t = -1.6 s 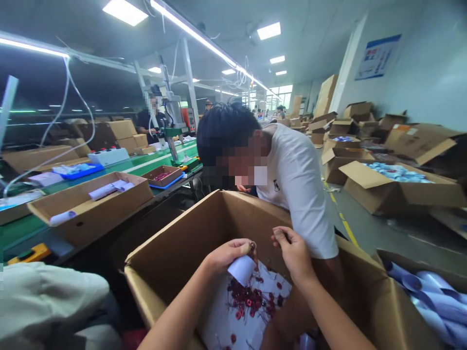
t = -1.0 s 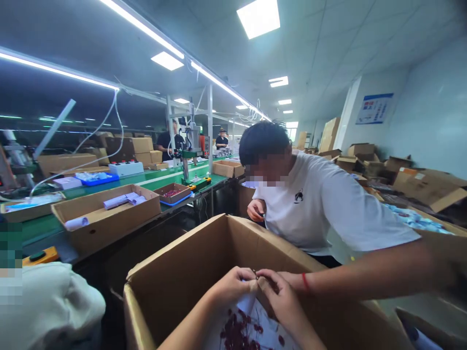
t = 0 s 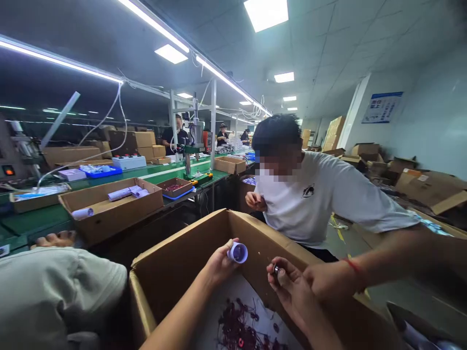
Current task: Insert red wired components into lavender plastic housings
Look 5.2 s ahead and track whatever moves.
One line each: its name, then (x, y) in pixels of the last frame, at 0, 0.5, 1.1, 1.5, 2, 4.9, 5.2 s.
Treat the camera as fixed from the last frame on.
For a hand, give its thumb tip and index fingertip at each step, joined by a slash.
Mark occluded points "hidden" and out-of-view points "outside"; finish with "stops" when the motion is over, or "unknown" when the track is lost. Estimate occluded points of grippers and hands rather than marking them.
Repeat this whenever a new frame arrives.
lavender plastic housing: (238, 253) (244, 257) (247, 255) (247, 259) (257, 265) hidden hidden
red wired component: (277, 273) (263, 283) (257, 286) (255, 273) hidden hidden hidden
left hand: (233, 240)/(237, 241) (240, 242)/(245, 242) (238, 246)/(243, 238) (241, 252)/(248, 238) (251, 259)/(261, 252) (259, 279)/(261, 281) (250, 282)/(252, 281)
right hand: (277, 270)/(273, 263) (264, 283)/(259, 277) (258, 285)/(254, 278) (257, 272)/(254, 263) (258, 270)/(258, 277) (252, 298)/(255, 310) outside

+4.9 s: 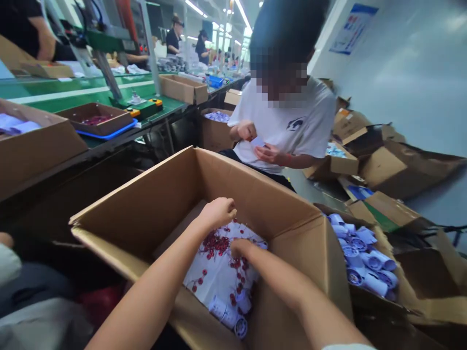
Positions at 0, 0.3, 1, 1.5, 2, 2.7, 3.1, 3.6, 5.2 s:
red wired component: hidden hidden hidden hidden hidden (249, 198) (242, 188) (243, 189) hidden
left hand: (234, 211)/(235, 212) (226, 215)/(226, 214) (233, 204)/(234, 204) (225, 219)/(226, 218) (212, 224)/(210, 225) (261, 209)/(258, 198) (252, 191)/(243, 194) (241, 171)/(236, 178) unknown
right hand: (225, 223)/(227, 229) (227, 262)/(229, 259) (221, 256)/(223, 257) (203, 295)/(205, 288) (187, 262)/(190, 264) (247, 179)/(246, 193) (237, 173)/(238, 176) (245, 162)/(243, 165) (233, 200)/(235, 211)

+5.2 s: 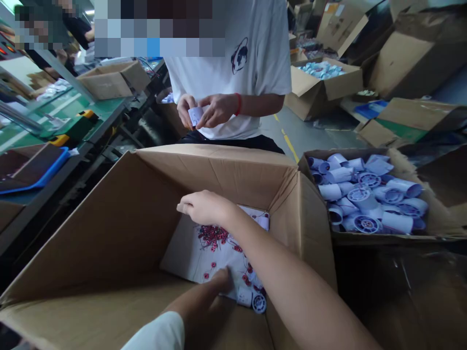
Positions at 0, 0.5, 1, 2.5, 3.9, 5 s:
lavender plastic housing: hidden hidden hidden (170, 222) (169, 205) (184, 218)
red wired component: hidden hidden hidden (202, 194) (182, 224) hidden
right hand: (177, 208)/(188, 217) (195, 183)/(195, 191) (216, 193)/(204, 187) (194, 192)/(200, 187) (170, 232)/(176, 224) (193, 215)/(188, 217)

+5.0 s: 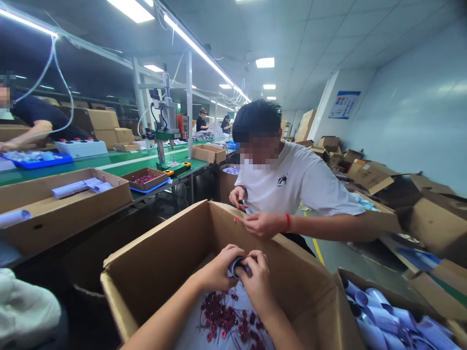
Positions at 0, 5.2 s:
left hand: (232, 282)/(247, 262) (237, 250)/(239, 258)

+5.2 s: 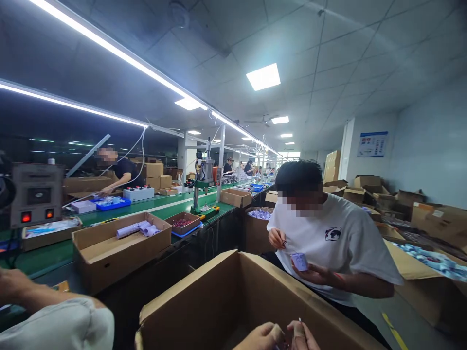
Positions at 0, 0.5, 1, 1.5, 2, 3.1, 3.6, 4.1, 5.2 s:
lavender plastic housing: hidden hidden hidden outside (272, 343) (267, 309) (272, 313) (275, 318) (287, 335)
red wired component: (285, 343) (286, 342) (287, 341) (288, 339) (304, 338) outside outside (287, 341) hidden

